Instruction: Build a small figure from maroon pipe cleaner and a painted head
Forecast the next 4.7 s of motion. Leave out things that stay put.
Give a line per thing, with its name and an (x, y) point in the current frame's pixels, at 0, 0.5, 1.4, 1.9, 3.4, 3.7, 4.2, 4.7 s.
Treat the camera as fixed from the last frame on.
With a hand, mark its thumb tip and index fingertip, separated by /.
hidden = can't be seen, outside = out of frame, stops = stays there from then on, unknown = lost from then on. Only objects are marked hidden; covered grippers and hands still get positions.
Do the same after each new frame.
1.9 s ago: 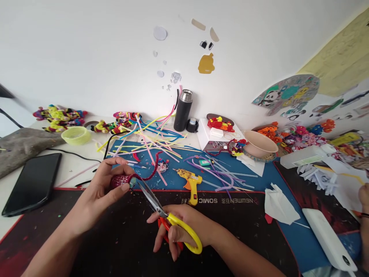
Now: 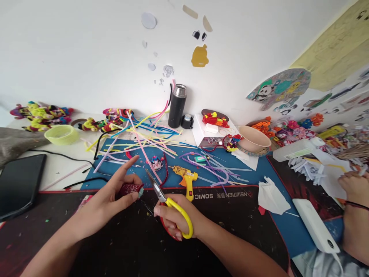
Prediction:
scissors with red and yellow handles: (169, 204) (155, 219) (146, 222) stops
coiled maroon pipe cleaner figure body: (131, 190) (98, 183) (131, 191) (140, 194) (147, 184) (147, 186) (149, 187) (151, 186)
left hand: (139, 188)/(138, 157) (90, 180)/(120, 152) (128, 185)/(149, 166) (141, 179)/(155, 169) (150, 182)/(145, 174) (152, 183)/(146, 178) (153, 181)/(146, 179) (152, 180)/(146, 178)
right hand: (147, 209)/(156, 214) (141, 239)/(148, 218) (133, 201)/(136, 176) (135, 192)/(143, 187) (153, 180)/(156, 184) (154, 180)/(157, 184) (155, 181)/(160, 186) (156, 180)/(161, 184)

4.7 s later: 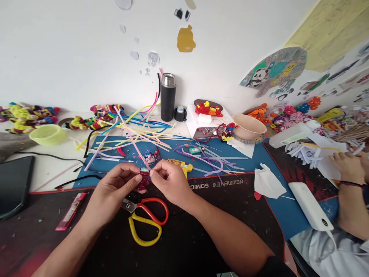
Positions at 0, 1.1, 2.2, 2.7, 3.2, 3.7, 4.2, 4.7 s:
coiled maroon pipe cleaner figure body: (142, 180) (143, 179) (131, 173) (130, 173) (123, 176) (122, 171) (117, 168) (120, 172)
yellow hot glue gun: (184, 167) (184, 167) (184, 167) (182, 171) (183, 173) (173, 172) (161, 165) (157, 171)
left hand: (142, 174)/(138, 172) (148, 172)/(136, 173) (135, 170)/(132, 167) (133, 169)/(131, 166) (124, 174)/(123, 168) (125, 164)/(120, 165) (117, 160)/(112, 164) (124, 164)/(116, 166)
right hand: (148, 173)/(153, 177) (148, 175)/(154, 179) (164, 172)/(166, 178) (177, 182)/(188, 184) (178, 178)/(188, 184) (169, 181)/(169, 184) (155, 170)/(144, 176) (144, 178)/(158, 193)

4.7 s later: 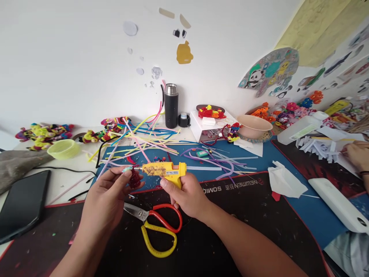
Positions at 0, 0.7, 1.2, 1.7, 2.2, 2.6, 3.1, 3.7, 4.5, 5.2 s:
right hand: (156, 181)/(170, 197) (161, 183)/(174, 194) (161, 185)/(173, 194) (161, 185)/(174, 195) (161, 185)/(173, 194) (162, 183)/(175, 193) stops

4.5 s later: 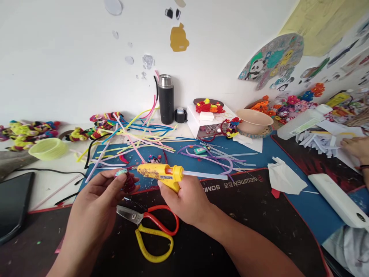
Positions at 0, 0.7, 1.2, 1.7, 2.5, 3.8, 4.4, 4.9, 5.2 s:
yellow hot glue gun: (165, 174) (165, 172) (194, 174) stops
left hand: (130, 171)/(124, 174) (126, 172)/(118, 174) (125, 171)/(120, 171) (127, 171)/(124, 172) (127, 173)/(123, 174) (133, 173)/(128, 174) (135, 173)/(128, 174) (137, 173)/(130, 174) (140, 175)/(128, 174)
right hand: (159, 185)/(172, 195) (159, 182)/(174, 193) (188, 170)/(183, 184) (191, 169)/(187, 183) (195, 181)/(205, 196) (137, 179)/(137, 169) (136, 182)/(135, 171) (136, 185)/(134, 172) (136, 187)/(135, 172)

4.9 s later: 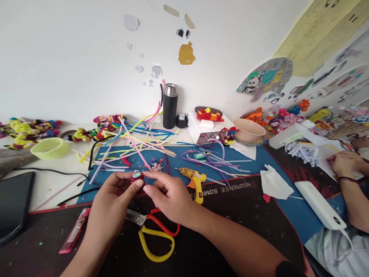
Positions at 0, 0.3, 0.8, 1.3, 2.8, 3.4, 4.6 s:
coiled maroon pipe cleaner figure body: (137, 179) (138, 180) (139, 181) (141, 183) (155, 181) (156, 185) (156, 185)
left hand: (144, 176)/(134, 177) (146, 178)/(133, 176) (146, 180)/(136, 179) (144, 184)/(144, 182) (159, 187)/(154, 171) (162, 193)/(158, 175) (159, 191)/(162, 170)
right hand: (142, 187)/(139, 175) (142, 189)/(140, 175) (141, 192)/(139, 176) (139, 190)/(141, 179) (160, 176)/(163, 175) (161, 179)/(163, 177) (158, 179)/(161, 178)

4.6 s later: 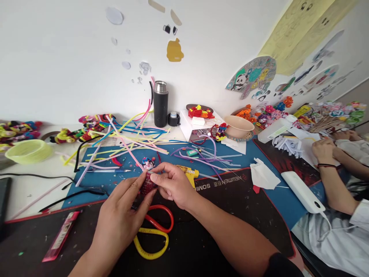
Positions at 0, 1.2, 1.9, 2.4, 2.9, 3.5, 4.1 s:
left hand: (151, 189)/(153, 167) (151, 189)/(149, 169) (150, 184)/(142, 179) (149, 185)/(142, 181) (150, 184)/(143, 181) (151, 187)/(149, 176) (149, 185)/(142, 178)
right hand: (148, 176)/(153, 176) (147, 175)/(153, 176) (152, 171)/(154, 174) (156, 167)/(158, 176) (154, 168)/(157, 176) (149, 172)/(153, 178) (145, 177)/(145, 178)

